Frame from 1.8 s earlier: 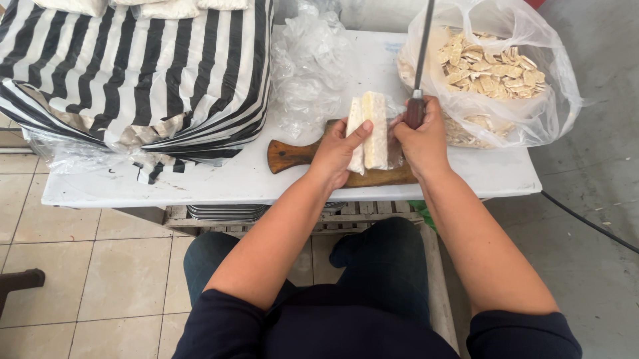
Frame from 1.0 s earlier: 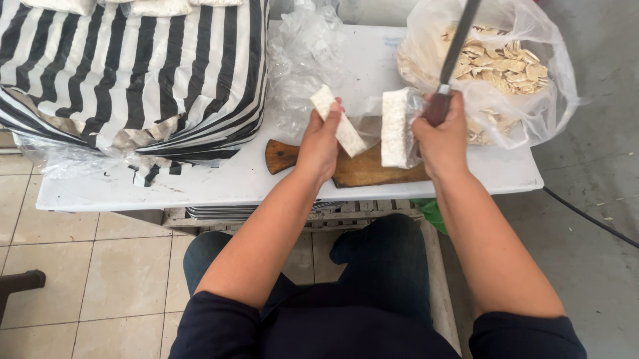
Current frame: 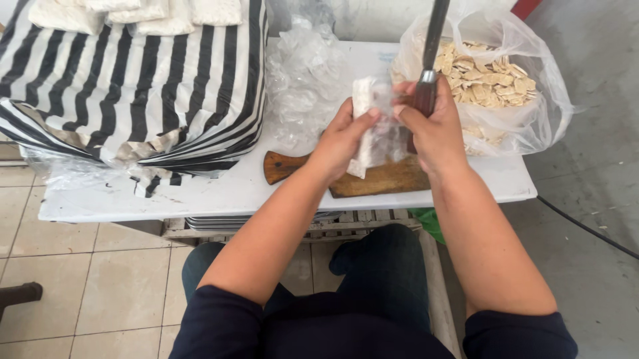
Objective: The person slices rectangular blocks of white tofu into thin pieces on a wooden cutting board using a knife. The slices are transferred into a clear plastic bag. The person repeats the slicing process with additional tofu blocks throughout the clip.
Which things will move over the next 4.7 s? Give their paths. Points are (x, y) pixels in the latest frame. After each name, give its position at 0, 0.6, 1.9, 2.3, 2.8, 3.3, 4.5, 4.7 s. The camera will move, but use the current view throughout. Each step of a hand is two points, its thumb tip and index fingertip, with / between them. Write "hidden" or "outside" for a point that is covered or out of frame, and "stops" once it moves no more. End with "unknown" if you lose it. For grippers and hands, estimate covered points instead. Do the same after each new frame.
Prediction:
knife with wooden handle: (430, 58) (412, 54) (305, 53) (394, 68) (423, 162) (416, 181) (421, 186) (420, 186)
white tofu block: (361, 125) (349, 130) (267, 141) (339, 123) (376, 133) (383, 149) (347, 150) (346, 148)
white tofu block: hidden hidden (347, 158) (354, 143) (384, 148) (388, 163) (400, 165) (400, 163)
clear plastic wrapper: (384, 125) (369, 139) (293, 106) (304, 138) stops
left hand: (378, 111)/(383, 101) (355, 128)/(347, 116) (258, 135)/(263, 109) (345, 138)/(335, 105) (377, 168)/(374, 114) (379, 180)/(382, 138) (400, 170)/(400, 153) (400, 169)/(400, 153)
right hand: (399, 110)/(412, 90) (376, 107)/(395, 90) (302, 103)/(310, 82) (371, 120)/(382, 102) (422, 196)/(425, 181) (426, 210)/(425, 193) (436, 215)/(436, 205) (433, 216)/(433, 205)

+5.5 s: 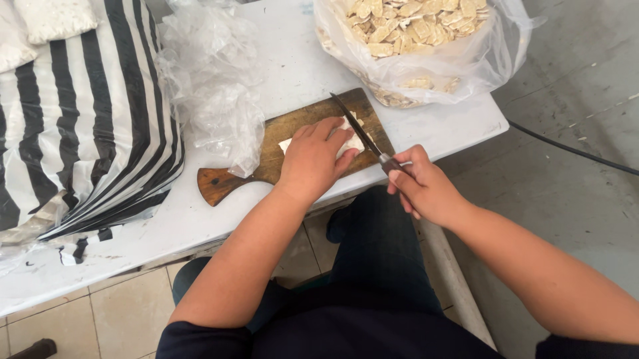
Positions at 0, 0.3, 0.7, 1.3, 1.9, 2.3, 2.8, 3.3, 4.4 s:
knife with wooden handle: (374, 149) (373, 154) (373, 159) (369, 148) (363, 154) (369, 151) (361, 149) (369, 160) (365, 157)
white tofu block: (351, 146) (349, 146) (347, 147) (346, 146) (344, 148) stops
right hand: (393, 175)/(395, 165) (395, 183)/(395, 173) (393, 187)/(394, 178) (390, 175)/(390, 165) (379, 178)/(382, 170) (391, 180)/(392, 170) (377, 173)/(380, 166) (390, 187)/(390, 179) (386, 182)/(387, 176)

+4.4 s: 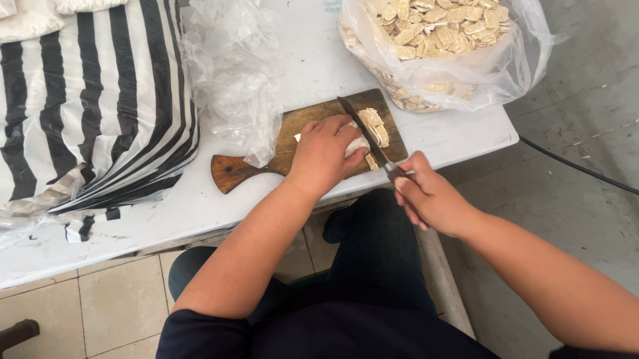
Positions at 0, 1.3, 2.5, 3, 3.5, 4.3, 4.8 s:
knife with wooden handle: (379, 156) (378, 148) (368, 144) (379, 151) (369, 139) (367, 140) (376, 135)
left hand: (362, 152)/(357, 133) (359, 153)/(355, 132) (358, 152)/(355, 132) (358, 151)/(354, 132) (355, 153)/(353, 133) (355, 158)/(351, 137) (377, 154)/(372, 153)
right hand: (398, 183)/(399, 176) (400, 175)/(401, 167) (387, 170)/(389, 163) (401, 178)/(401, 169) (388, 164)/(389, 156) (388, 161)/(389, 154) (401, 158)/(399, 151)

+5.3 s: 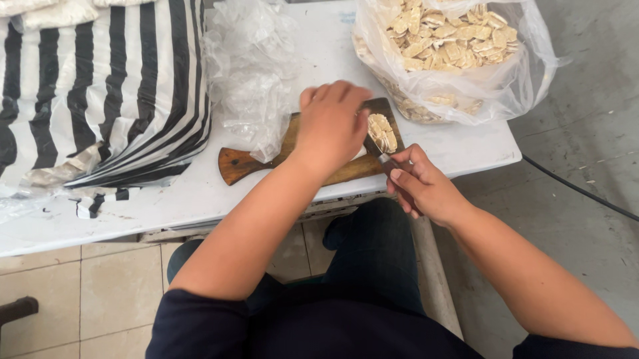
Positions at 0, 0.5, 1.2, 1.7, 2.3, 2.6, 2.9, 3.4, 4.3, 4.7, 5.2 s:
knife with wooden handle: (377, 151) (376, 157) (368, 147) (366, 157) (370, 159) (361, 152) (367, 152) (359, 152) (362, 147) (361, 159) (366, 156)
white tofu block: (328, 133) (344, 127) (342, 128) (339, 131) (339, 127) (336, 133) (338, 129) (336, 132) stops
white tofu block: (358, 153) (350, 149) (349, 150) (346, 151) stops
left hand: (366, 120)/(370, 103) (355, 156)/(350, 136) (355, 156)/(349, 137) (354, 156)/(347, 137) (353, 156)/(345, 138) (354, 157)/(347, 137) (352, 156)/(346, 138) (351, 157)/(345, 139) (351, 158)/(344, 137) stops
right hand: (393, 171)/(394, 163) (398, 186)/(398, 175) (384, 172)/(385, 164) (383, 183)/(384, 175) (390, 188)/(390, 178) (377, 176)/(377, 168) (386, 181)/(388, 171) (376, 177)/(377, 168) (379, 173)/(381, 165) (379, 185)/(380, 178) (385, 183)/(385, 173)

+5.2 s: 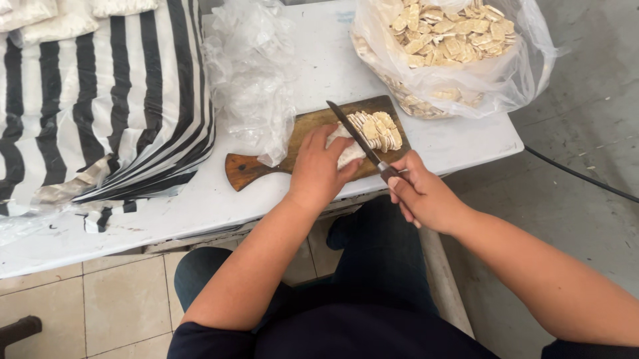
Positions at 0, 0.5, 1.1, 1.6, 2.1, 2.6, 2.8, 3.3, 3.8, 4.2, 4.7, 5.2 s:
knife with wooden handle: (372, 156) (372, 155) (361, 147) (374, 164) (369, 153) (359, 148) (365, 148) (356, 153) (370, 163) (367, 163) (365, 166) (362, 157)
right hand: (392, 182)/(392, 172) (393, 183)/(393, 174) (380, 173)/(381, 164) (395, 191)/(394, 183) (391, 179)/(391, 170) (379, 171)/(379, 164) (386, 174)/(386, 166) (375, 177)/(376, 170) (393, 190)/(392, 180) (391, 190)/(391, 180) (387, 192)/(386, 184) (385, 183)/(384, 174)

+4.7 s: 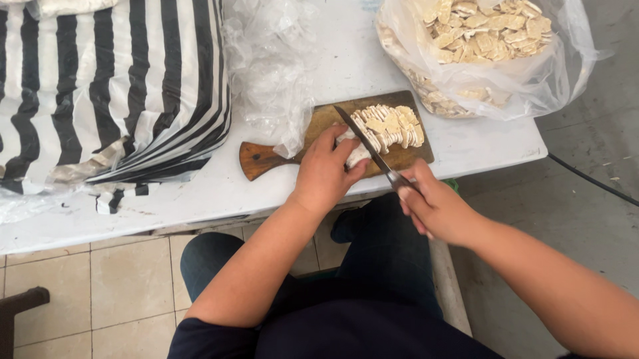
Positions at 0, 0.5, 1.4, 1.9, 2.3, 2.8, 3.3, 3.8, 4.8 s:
knife with wooden handle: (380, 164) (378, 154) (376, 153) (366, 150) (377, 158) (364, 144) (375, 165) (372, 153) (370, 162)
left hand: (364, 162)/(358, 141) (363, 162)/(356, 139) (362, 162)/(353, 142) (362, 161)/(354, 141) (360, 161)/(351, 140) (359, 163)/(351, 142) (357, 160)/(349, 141) stops
right hand: (401, 191)/(401, 184) (400, 183)/(400, 173) (398, 181)/(399, 172) (385, 176)/(386, 168) (398, 187)/(400, 177) (382, 170)/(383, 161) (396, 191)/(396, 183) (393, 179)/(394, 171) (392, 190)/(392, 181)

